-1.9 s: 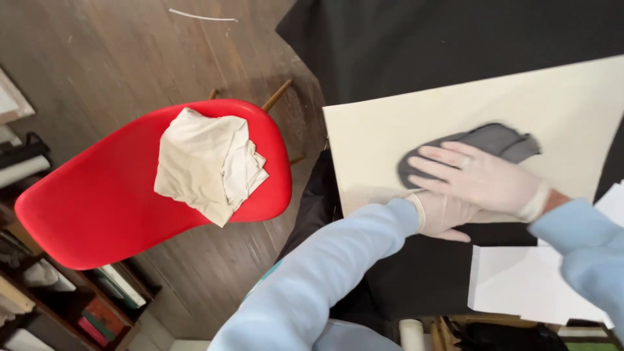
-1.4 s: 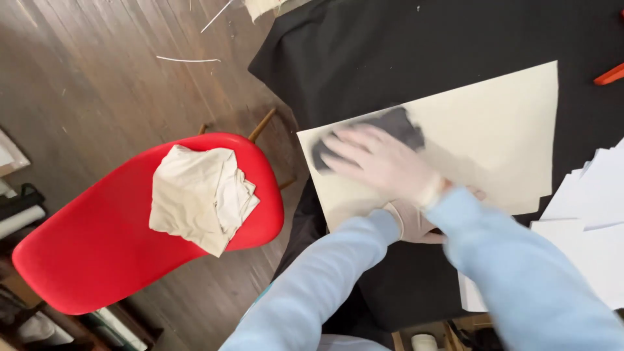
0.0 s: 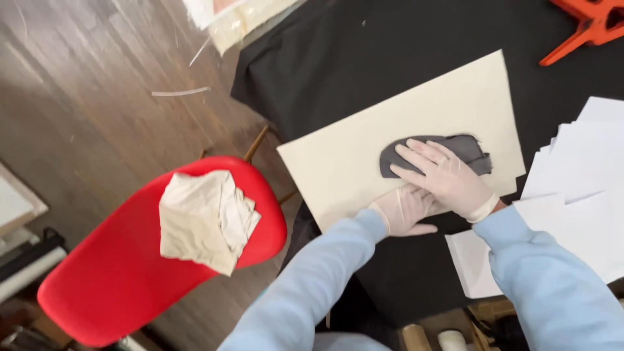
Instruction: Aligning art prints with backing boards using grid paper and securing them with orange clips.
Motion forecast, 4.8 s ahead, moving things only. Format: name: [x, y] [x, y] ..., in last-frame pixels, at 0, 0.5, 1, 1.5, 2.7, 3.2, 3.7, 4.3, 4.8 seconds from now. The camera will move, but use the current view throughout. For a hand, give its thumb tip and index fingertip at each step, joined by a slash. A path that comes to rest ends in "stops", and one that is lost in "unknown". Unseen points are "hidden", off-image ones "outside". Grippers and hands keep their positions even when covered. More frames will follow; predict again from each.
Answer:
dark gray cloth: [439, 154] [472, 145] [506, 164] [479, 217] [461, 238] [474, 291] [450, 307] [452, 310] outside
cream paper sheets: [400, 141] [400, 141] [400, 141] [400, 141] [400, 141] [417, 201] [365, 81] [382, 37] [368, 24]
left hand: [432, 229]/[445, 191] [403, 207]/[414, 179] [393, 209]/[390, 167] [378, 212]/[378, 173] [368, 212]/[375, 172] [378, 177]/[390, 139] [328, 20]/outside [365, 57]/[385, 31] [350, 163]/[371, 136]
right hand: [417, 183]/[394, 167] [460, 167]/[455, 146] [448, 158]/[453, 129] [412, 201]/[417, 181] [405, 221]/[419, 213] [406, 281]/[419, 268] [387, 298]/[403, 286] [378, 292]/[399, 284] [361, 263]/[390, 255]

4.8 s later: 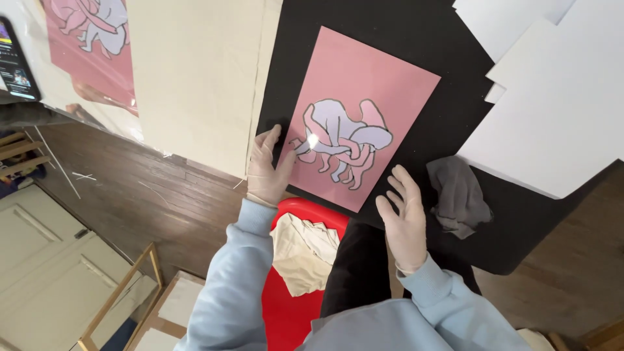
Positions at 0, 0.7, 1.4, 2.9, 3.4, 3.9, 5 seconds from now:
pink art print: [356, 122] [352, 117] [334, 149] outside outside outside outside
left hand: [294, 154]/[277, 125] [287, 142]/[282, 123] [268, 200]/[269, 181] [41, 13]/outside outside outside outside
right hand: [378, 202]/[395, 169] [385, 179]/[389, 154] [401, 188]/[399, 163] outside unknown

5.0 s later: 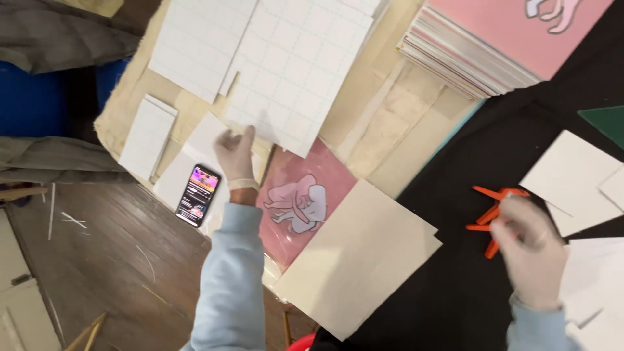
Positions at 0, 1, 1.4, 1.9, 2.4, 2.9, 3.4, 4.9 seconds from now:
grid-lined backing board: [297, 68] [444, 313] outside outside [434, 345] outside stops
left hand: [250, 124]/[232, 126] [367, 346]/[367, 325] [350, 337]/[356, 326] [342, 320]/[346, 310] [330, 312]/[333, 301] [367, 278]/[365, 274] outside outside
right hand: [493, 222]/[504, 204] outside outside outside outside outside outside outside

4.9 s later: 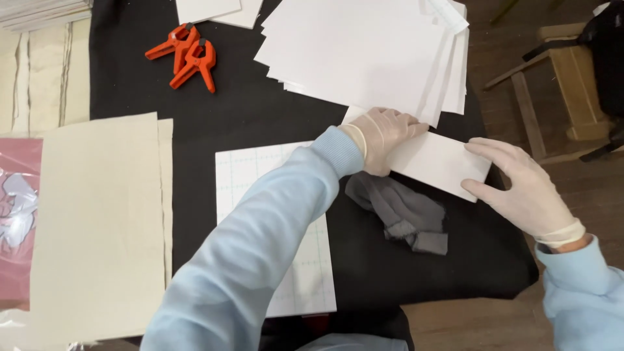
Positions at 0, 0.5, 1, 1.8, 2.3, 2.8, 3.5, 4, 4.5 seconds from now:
dark gray cloth: [398, 210] [369, 222] [347, 252] stops
grid-lined backing board: [288, 239] [288, 239] [254, 237] [270, 236] [269, 240] [269, 242] [270, 244] [263, 247] [267, 242]
narrow white board strips: [429, 159] [382, 176] stops
left hand: [381, 166]/[423, 122] [265, 301]/[260, 238] [247, 325]/[250, 276] [256, 339]/[255, 287] [260, 338]/[254, 288] [263, 334]/[256, 289] [265, 332]/[257, 286] [264, 331]/[256, 283] [282, 335]/[273, 276]
right hand: [469, 183]/[474, 147] [404, 241]/[398, 203] unknown

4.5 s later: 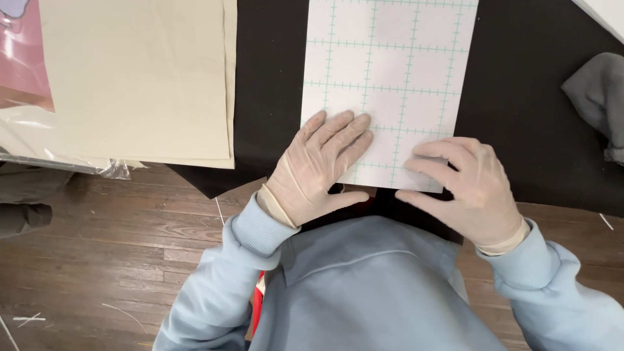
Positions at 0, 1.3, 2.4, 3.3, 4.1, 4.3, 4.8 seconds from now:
grid-lined backing board: [383, 78] [392, 80] [390, 72] [387, 75] [386, 69] [386, 66] [393, 67]
left hand: [366, 200]/[369, 131] [363, 195]/[375, 132] [357, 193]/[364, 128] [347, 185]/[353, 130] [350, 162]/[356, 123] [350, 162]/[359, 127] [384, 205]/[397, 184]
right hand: [403, 197]/[414, 165] [424, 196]/[422, 168] [436, 185]/[438, 172] [440, 175]/[446, 167] [435, 170]/[445, 164] stops

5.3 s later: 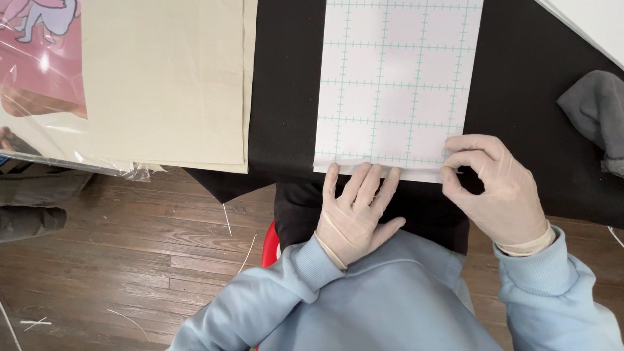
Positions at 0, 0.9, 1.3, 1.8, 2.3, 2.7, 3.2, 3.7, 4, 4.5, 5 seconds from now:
grid-lined backing board: [395, 78] [396, 79] [394, 80] [395, 79] [393, 80] [393, 79] [392, 81] [391, 81] [391, 83] [401, 80] [408, 80]
left hand: [402, 221]/[396, 171] [390, 210]/[391, 163] [385, 210]/[384, 163] [383, 211]/[380, 163] [379, 210]/[379, 162] [378, 208]/[378, 160] [378, 208]/[378, 160] [372, 198]/[377, 158] [364, 171]/[367, 162] [358, 166]/[380, 165] [381, 161]/[391, 145]
right hand: [441, 173]/[450, 166] [400, 209]/[403, 169] [394, 210]/[399, 167] [394, 212]/[401, 169] [390, 209]/[391, 169] [411, 207]/[408, 173] [455, 205]/[444, 177] [451, 201]/[441, 177] [414, 191]/[400, 175] [380, 189]/[369, 176] [342, 189]/[340, 181]

